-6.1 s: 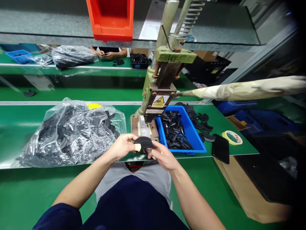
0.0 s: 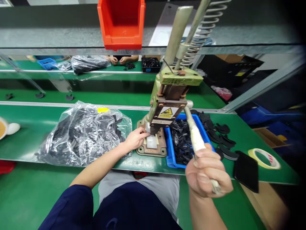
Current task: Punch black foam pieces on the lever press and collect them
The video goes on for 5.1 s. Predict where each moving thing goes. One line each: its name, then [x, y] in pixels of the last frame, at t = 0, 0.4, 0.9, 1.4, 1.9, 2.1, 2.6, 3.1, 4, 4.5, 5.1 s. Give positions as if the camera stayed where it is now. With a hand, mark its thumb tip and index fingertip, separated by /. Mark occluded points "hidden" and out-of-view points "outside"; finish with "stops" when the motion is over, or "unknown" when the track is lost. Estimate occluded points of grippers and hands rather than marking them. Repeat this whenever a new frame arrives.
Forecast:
black foam crescent: hidden hidden [117, 124] [133, 133] [144, 134] stops
left hand: [142, 138]/[149, 135] [117, 138]/[116, 135] [114, 132]/[118, 130] [136, 133]/[132, 130] [150, 133]/[146, 129] [151, 133]/[145, 130] [149, 134]/[145, 132] [150, 135]/[144, 131] [148, 134]/[145, 132] [120, 143]/[121, 141] [122, 132]/[124, 131]
right hand: [199, 173]/[199, 177] [195, 171]/[200, 179] [190, 170]/[198, 173] [193, 171]/[199, 175] [193, 169]/[199, 174] [193, 169]/[200, 176] [197, 172]/[202, 177] [196, 174]/[203, 177] [196, 171]/[202, 177] [200, 176]/[206, 179] [196, 172]/[202, 178]

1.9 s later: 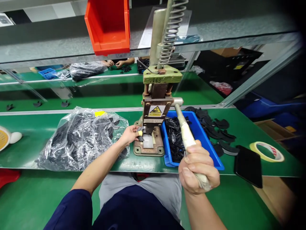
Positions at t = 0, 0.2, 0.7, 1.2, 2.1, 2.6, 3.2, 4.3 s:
black foam crescent: hidden hidden hidden hidden hidden hidden [116, 125] [140, 132]
left hand: [145, 133]/[141, 130] [146, 133]/[141, 130] [145, 134]/[141, 132] [146, 135]/[140, 132] [144, 134]/[141, 132] [117, 145]/[118, 143] [119, 135]/[121, 133] [138, 133]/[134, 128]
right hand: [183, 165]/[188, 170] [183, 166]/[190, 171] [186, 168]/[191, 173] [185, 170]/[192, 172] [184, 167]/[192, 173] [188, 171]/[197, 174] [184, 167]/[192, 174] [186, 169]/[191, 173]

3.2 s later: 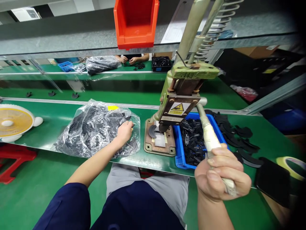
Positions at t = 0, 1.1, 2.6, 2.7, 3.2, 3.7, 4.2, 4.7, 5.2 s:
tape-wrapped press lever: [212, 141] [212, 142] [211, 139] [211, 139] [230, 132] [299, 102] stops
black foam crescent: [152, 131] [152, 131] hidden [156, 134] [153, 133] [150, 138] [157, 156] [165, 163] [156, 153]
black foam crescent: [128, 119] [153, 129] hidden [156, 130] [154, 129] [151, 134] [159, 153] [166, 160] [156, 151]
left hand: [130, 129]/[132, 128] [151, 129]/[147, 124] unknown
right hand: [208, 168]/[215, 176] [210, 170]/[215, 175] [209, 170]/[216, 176] [208, 170]/[216, 175] [235, 161]/[270, 159] [192, 140]/[189, 134] [160, 161]/[154, 163] [164, 169]/[157, 172] [165, 160]/[163, 150]

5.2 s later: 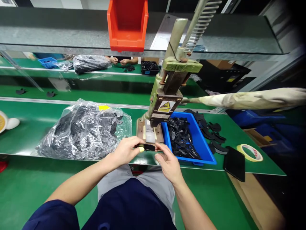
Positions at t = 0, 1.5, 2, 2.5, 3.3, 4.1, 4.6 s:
black foam crescent: [148, 148] hidden hidden [76, 96] stops
black foam crescent: [148, 146] hidden hidden [75, 95] stops
thin black plastic strip: hidden hidden hidden hidden [158, 158] [145, 144] [149, 129]

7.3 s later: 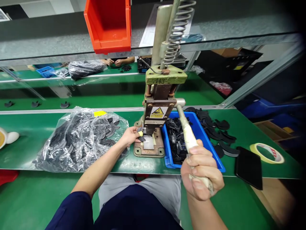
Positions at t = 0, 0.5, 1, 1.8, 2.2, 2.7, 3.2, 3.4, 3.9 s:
black foam crescent: hidden hidden hidden hidden hidden [114, 120] [114, 120] [117, 122] [139, 132]

